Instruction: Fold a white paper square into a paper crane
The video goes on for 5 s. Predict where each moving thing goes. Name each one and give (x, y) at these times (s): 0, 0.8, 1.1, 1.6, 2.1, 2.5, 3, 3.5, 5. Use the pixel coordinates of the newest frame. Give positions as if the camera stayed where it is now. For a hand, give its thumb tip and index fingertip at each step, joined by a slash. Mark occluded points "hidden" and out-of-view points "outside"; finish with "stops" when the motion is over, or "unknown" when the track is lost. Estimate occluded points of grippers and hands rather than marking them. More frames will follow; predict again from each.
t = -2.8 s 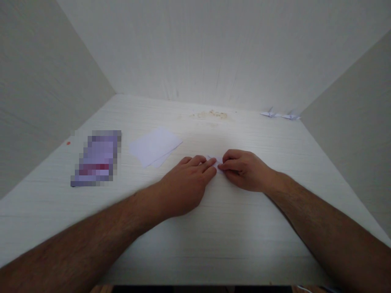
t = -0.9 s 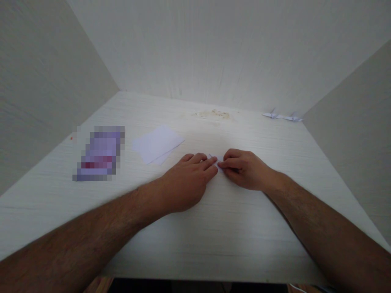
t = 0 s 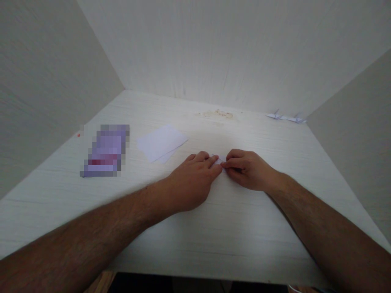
right hand: (228, 169)/(222, 172) (228, 169)/(222, 172) (228, 169)/(221, 171) (228, 169)/(221, 171) (229, 170)/(223, 172) (230, 167)/(223, 169) (233, 168)/(227, 172) (232, 166)/(222, 165) (231, 164)/(217, 159)

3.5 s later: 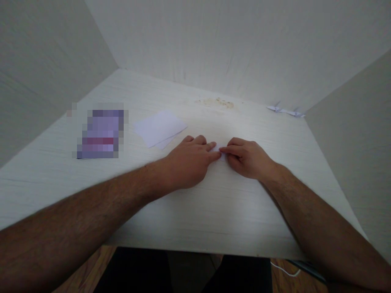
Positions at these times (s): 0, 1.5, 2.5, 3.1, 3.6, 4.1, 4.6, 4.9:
left hand: (207, 160)/(220, 155) (210, 164)/(218, 158) (208, 165)/(219, 159) (205, 165)/(220, 157) (208, 166)/(221, 157) stops
right hand: (229, 155)/(219, 154) (228, 153)/(215, 148) (228, 150)/(212, 143) (235, 155)/(222, 157) (232, 152)/(214, 149) (233, 151)/(214, 146) (234, 153)/(213, 147) (231, 152)/(212, 142)

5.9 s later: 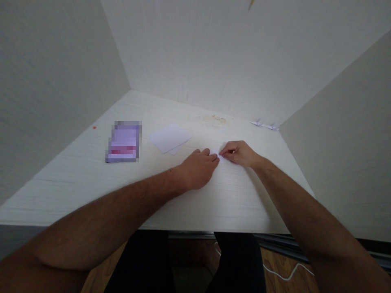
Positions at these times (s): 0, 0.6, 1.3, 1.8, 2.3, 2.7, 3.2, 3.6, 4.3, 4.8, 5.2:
left hand: (211, 168)/(216, 164) (212, 169)/(217, 163) (210, 169)/(217, 163) (201, 162)/(215, 156) (198, 157)/(216, 157) (199, 157)/(215, 156) (203, 152)/(210, 148) (210, 152)/(210, 146) (208, 153)/(209, 148) (208, 149)/(212, 141) (207, 150)/(212, 143)
right hand: (222, 155)/(219, 156) (212, 150)/(207, 151) (215, 149)/(208, 150) (220, 159)/(216, 160) (222, 162)/(213, 164) (221, 161)/(217, 163) (215, 158)/(213, 149) (216, 159)/(214, 151) (217, 159)/(217, 149) (216, 155)/(215, 143) (217, 155)/(213, 143)

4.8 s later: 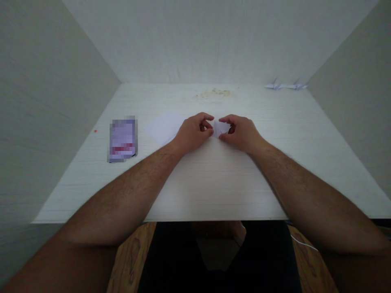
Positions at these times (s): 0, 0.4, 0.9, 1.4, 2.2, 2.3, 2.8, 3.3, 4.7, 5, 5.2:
small folded white paper: (221, 128) (219, 132) (216, 141) (216, 133) (221, 142) (222, 143) (229, 150) (225, 151) stops
left hand: (211, 132)/(214, 121) (210, 133)/(214, 124) (209, 127)/(211, 127) (205, 126)/(211, 126) (214, 141)/(218, 144) (215, 143)/(219, 145) (221, 157)/(226, 161) (215, 162)/(225, 164) (214, 163)/(225, 164) unknown
right hand: (222, 138)/(219, 123) (222, 137)/(216, 124) (221, 139)/(213, 136) (224, 136)/(221, 138) (227, 142)/(224, 144) (228, 143)/(226, 145) (235, 146)/(231, 148) (234, 145)/(232, 147) stops

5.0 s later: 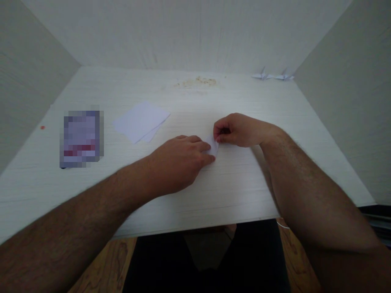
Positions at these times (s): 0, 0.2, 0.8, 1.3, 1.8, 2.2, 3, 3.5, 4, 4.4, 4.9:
right hand: (221, 140)/(219, 143) (219, 140)/(219, 143) (217, 147)/(215, 146) (215, 149)/(217, 147) (216, 142)/(218, 143) (216, 142)/(217, 144) (212, 148)/(218, 145) (217, 143)/(219, 143) (214, 140)/(217, 142) stops

